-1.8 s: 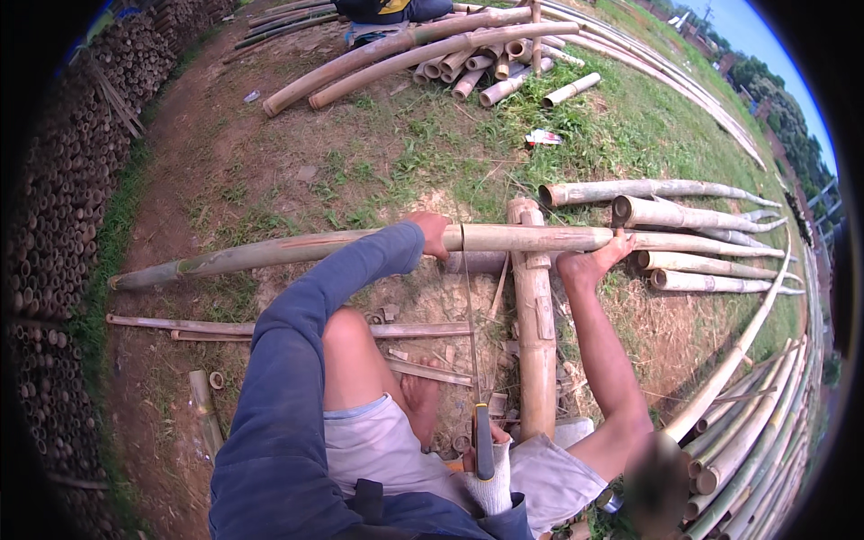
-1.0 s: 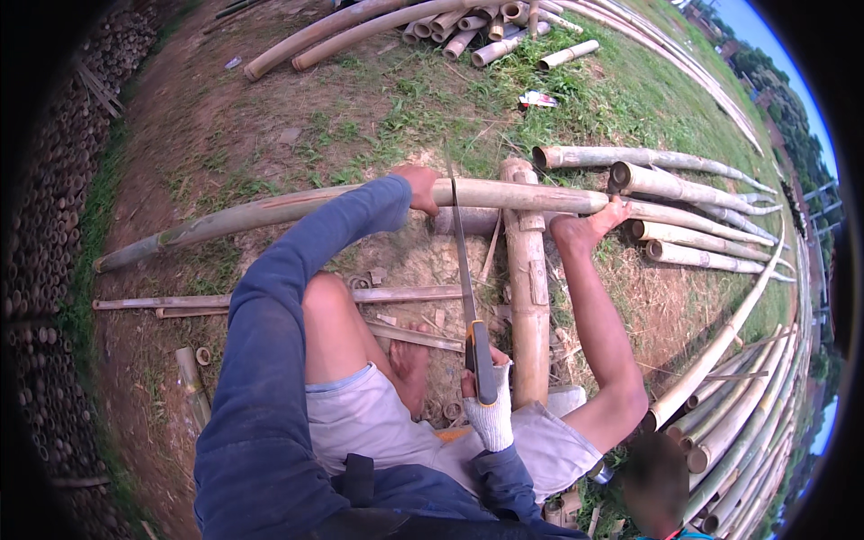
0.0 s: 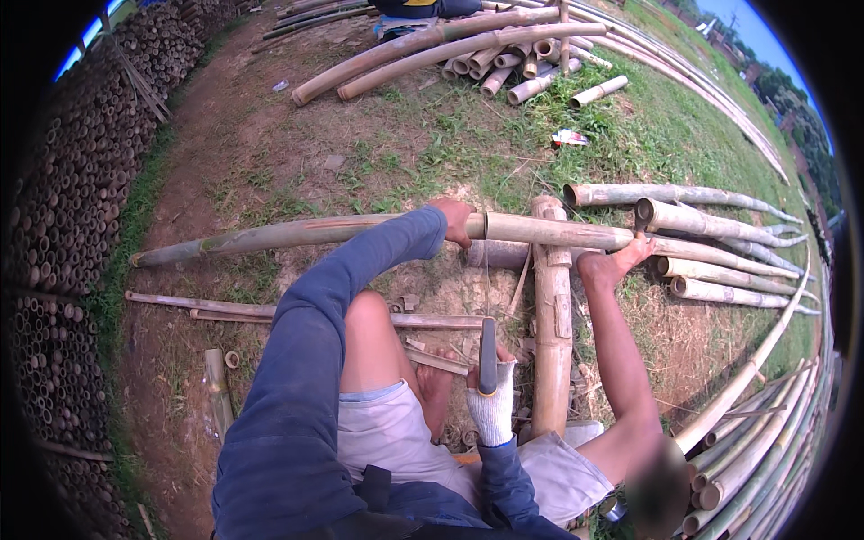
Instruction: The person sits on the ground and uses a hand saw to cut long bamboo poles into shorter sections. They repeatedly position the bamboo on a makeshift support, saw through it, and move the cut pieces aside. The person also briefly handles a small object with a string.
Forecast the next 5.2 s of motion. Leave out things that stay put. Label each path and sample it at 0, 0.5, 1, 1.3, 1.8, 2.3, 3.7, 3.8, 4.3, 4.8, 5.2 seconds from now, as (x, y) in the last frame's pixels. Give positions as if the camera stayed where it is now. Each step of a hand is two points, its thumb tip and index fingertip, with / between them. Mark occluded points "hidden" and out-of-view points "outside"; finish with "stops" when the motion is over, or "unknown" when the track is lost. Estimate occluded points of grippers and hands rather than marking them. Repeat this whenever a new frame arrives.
hand saw with yellow and black handle: (487, 308) (480, 294) (445, 273) (428, 284) (442, 287) (457, 275) (306, 335) (306, 335) (306, 335) (444, 303) (512, 312)
greenish bamboo section: (300, 232) (288, 253) (259, 276) (242, 289) (242, 308) (251, 323) (295, 502) (290, 500) (270, 483) (262, 380) (262, 380)
left hand: (464, 246)/(467, 219) (455, 281)/(461, 256) (450, 323)/(467, 283) (441, 333)/(466, 292) (291, 236)/(263, 228) (244, 286)/(260, 290) (285, 521)/(304, 513) (282, 518)/(301, 511) (289, 480)/(270, 488) (312, 388)/(294, 377) (453, 273)/(451, 236)
right hand: (470, 365)/(491, 340) (466, 352)/(488, 327) (469, 327)/(479, 309) (467, 307)/(471, 298) (453, 335)/(460, 332) (591, 241)/(629, 236) (304, 329)/(306, 322) (310, 323)/(309, 313) (449, 316)/(450, 310) (452, 386)/(459, 375) (465, 396)/(475, 381)

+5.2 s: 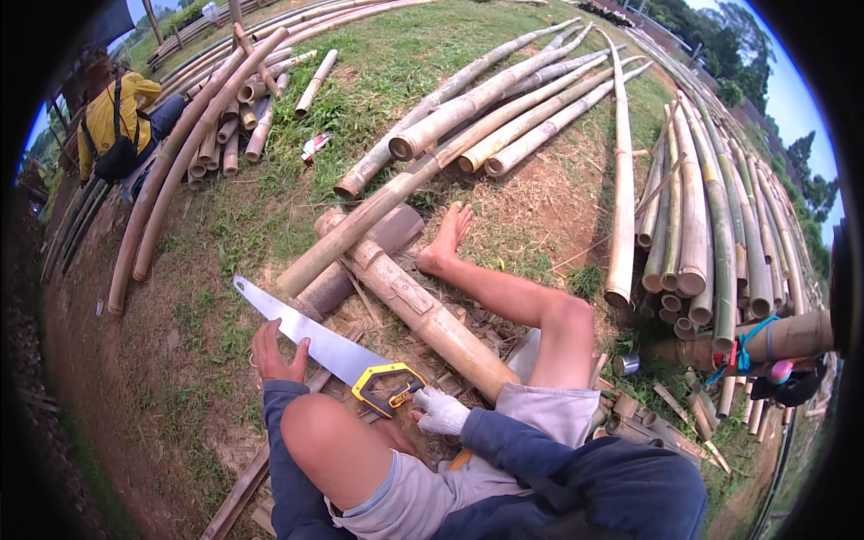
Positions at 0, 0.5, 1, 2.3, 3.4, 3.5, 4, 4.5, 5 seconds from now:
hand saw with yellow and black handle: (340, 356) (359, 351) (357, 347) (343, 355) (324, 351) (322, 357) (324, 369) (326, 382) (329, 394)
long tan bamboo pole: (452, 148) (461, 146) (415, 177) (348, 246) (290, 345) stops
long split bamboo strip: (243, 489) (243, 489) (243, 489) (243, 489) (243, 489) (242, 491) (239, 503) stops
left hand: (306, 348)/(277, 325) (313, 292)/(295, 260) (200, 427)/(177, 395) (201, 469)/(172, 450) (292, 447)/(273, 431) (287, 458)/(267, 443) (261, 483)/(259, 473) (265, 479)/(262, 469) (264, 492)/(258, 480)
right hand: (412, 417)/(409, 399) (407, 421)/(403, 403) (408, 425)/(401, 405) (412, 432)/(411, 417) (451, 211)/(470, 212) (452, 210)/(470, 212) unknown

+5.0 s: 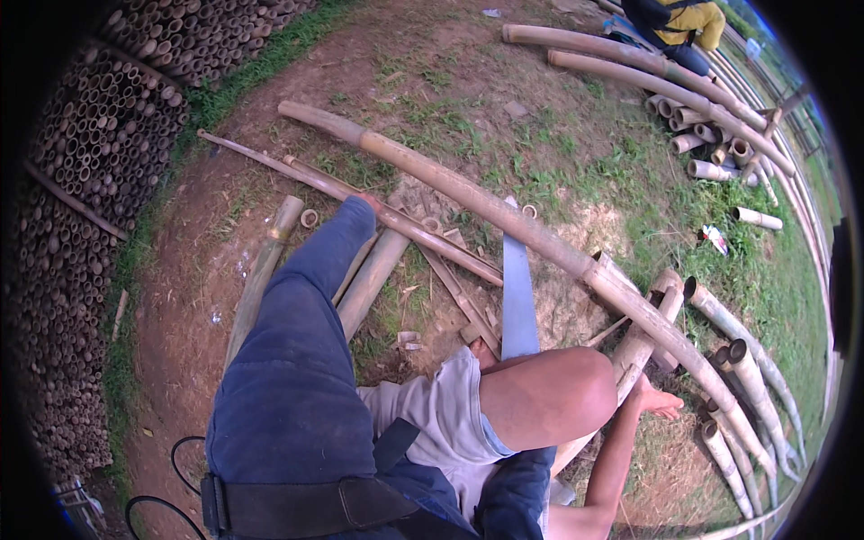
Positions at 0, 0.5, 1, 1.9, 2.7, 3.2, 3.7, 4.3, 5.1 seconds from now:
hand saw with yellow and black handle: (518, 304) (553, 315) stops
long split bamboo strip: (354, 200) (378, 226) (396, 247) (434, 292) (439, 303) (433, 301) (449, 308) (467, 319) (468, 321)
small whitish object: hidden hidden hidden hidden (423, 206) (444, 242) (489, 257) (510, 276) (524, 291)
thin tan string: hidden hidden hidden hidden hidden (418, 220) (457, 275) (476, 297) (466, 273)
left hand: (372, 220)/(383, 213) (377, 232)/(395, 225) (458, 304)/(489, 283) (448, 237)/(442, 224) (431, 213)/(427, 206) (442, 241)/(446, 235) (477, 254)/(492, 253) (496, 272)/(516, 272) (510, 286)/(519, 282)
right hand: (685, 404)/(677, 415) (685, 393)/(685, 410) (527, 342)/(537, 312) (601, 405)/(602, 396) (585, 409)/(594, 391) (587, 410)/(593, 401) (584, 407)/(592, 402) (577, 408)/(593, 396) (577, 408)/(593, 396)

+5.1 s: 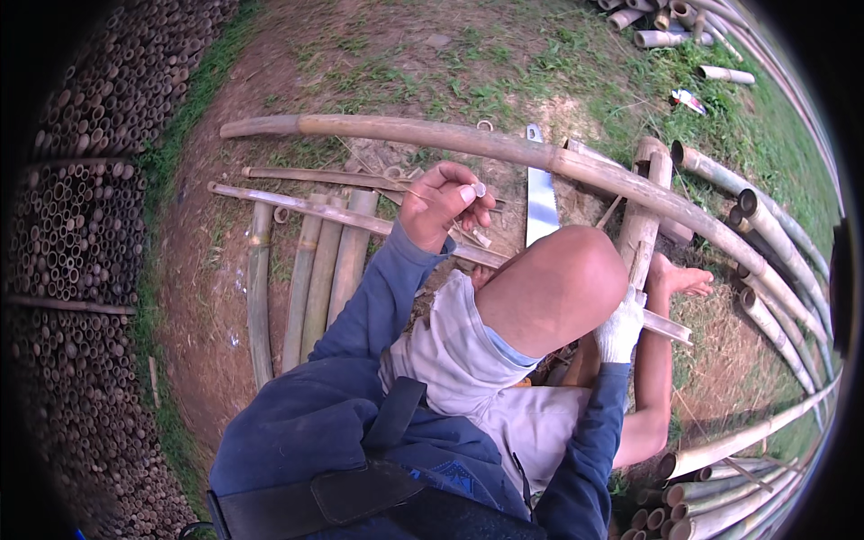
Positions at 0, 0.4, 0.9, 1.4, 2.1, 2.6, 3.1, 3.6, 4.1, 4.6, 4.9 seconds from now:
long split bamboo strip: (456, 250) (461, 250) (499, 262) (519, 269) (555, 288) stops
small whitish object: (478, 190) (520, 172) (647, 221) (649, 235) (651, 282) (643, 296) stops
thin tan string: (412, 193) (426, 165) (531, 161) (555, 166) (573, 203) (554, 221) (564, 229) (566, 234) (570, 243) (568, 243) (561, 249)
left hand: (461, 190)/(470, 183) (504, 172)/(508, 166) (638, 239)/(650, 198) (641, 253)/(655, 226) (645, 294)/(657, 273) (631, 304)/(643, 282) (635, 309)/(645, 293) (633, 309)/(641, 294) (634, 315)/(644, 298) (634, 311)/(644, 293) (632, 311)/(641, 291)
right hand: (600, 305)/(612, 288) (601, 308)/(610, 280) (598, 308)/(609, 279) (597, 308)/(607, 280) (635, 300)/(652, 280) (649, 303)/(645, 288) (648, 310)/(648, 296) (648, 311)/(653, 294) (649, 312)/(650, 297) stops

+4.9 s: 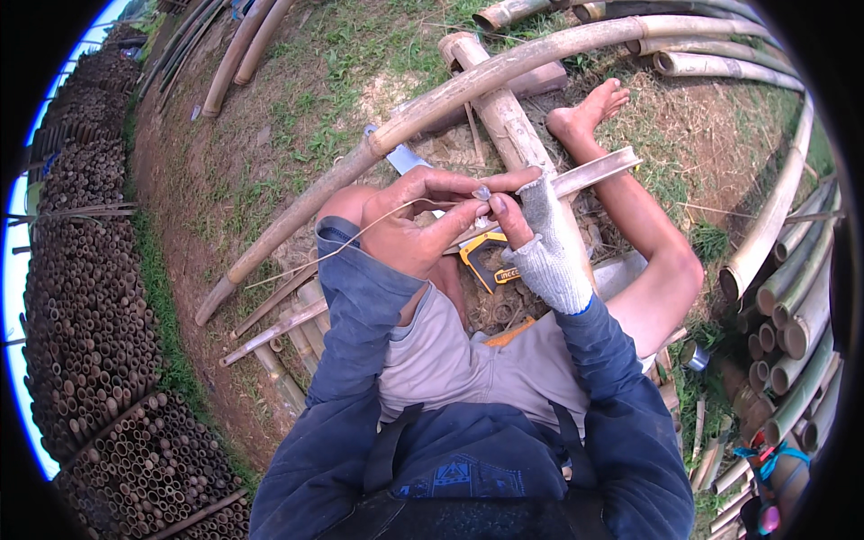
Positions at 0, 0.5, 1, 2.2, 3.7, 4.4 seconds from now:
thin tan string: (351, 240) (346, 222) (346, 223) (345, 201) stops
left hand: (478, 211)/(471, 186) (479, 208)/(473, 186) (482, 205)/(476, 187) (472, 198)/(481, 190) stops

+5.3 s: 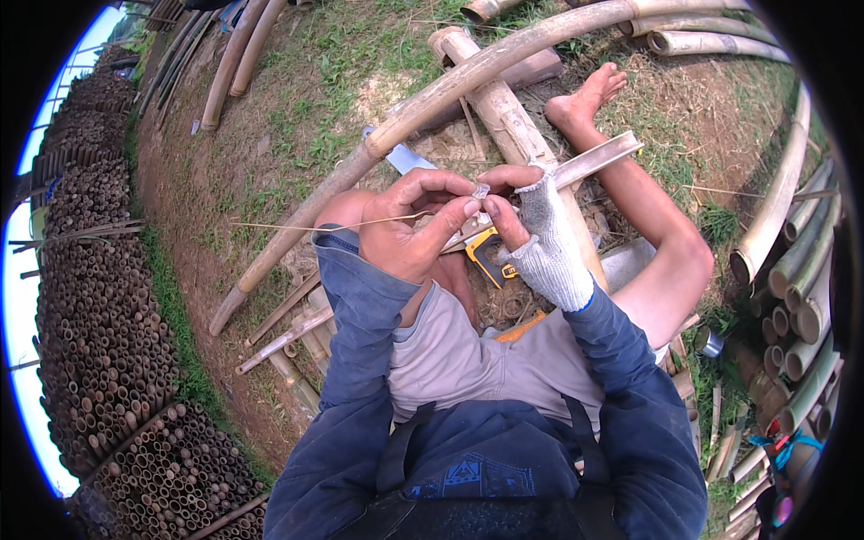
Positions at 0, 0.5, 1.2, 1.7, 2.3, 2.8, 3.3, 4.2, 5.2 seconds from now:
small whitish object: (481, 192) (482, 192) (482, 192) (481, 193) (513, 171) (522, 162) (659, 208) hidden hidden
thin tan string: (337, 228) (336, 224) (340, 214) (338, 215) (335, 220) (334, 223) (320, 228) (328, 241) hidden
right hand: (486, 204)/(487, 178) (487, 204)/(488, 181) (488, 202)/(483, 183) (492, 202)/(486, 182) (524, 171)/(509, 165) (535, 163)/(519, 156) (665, 217)/(658, 208) (766, 422)/(774, 428) (492, 183)/(479, 169)

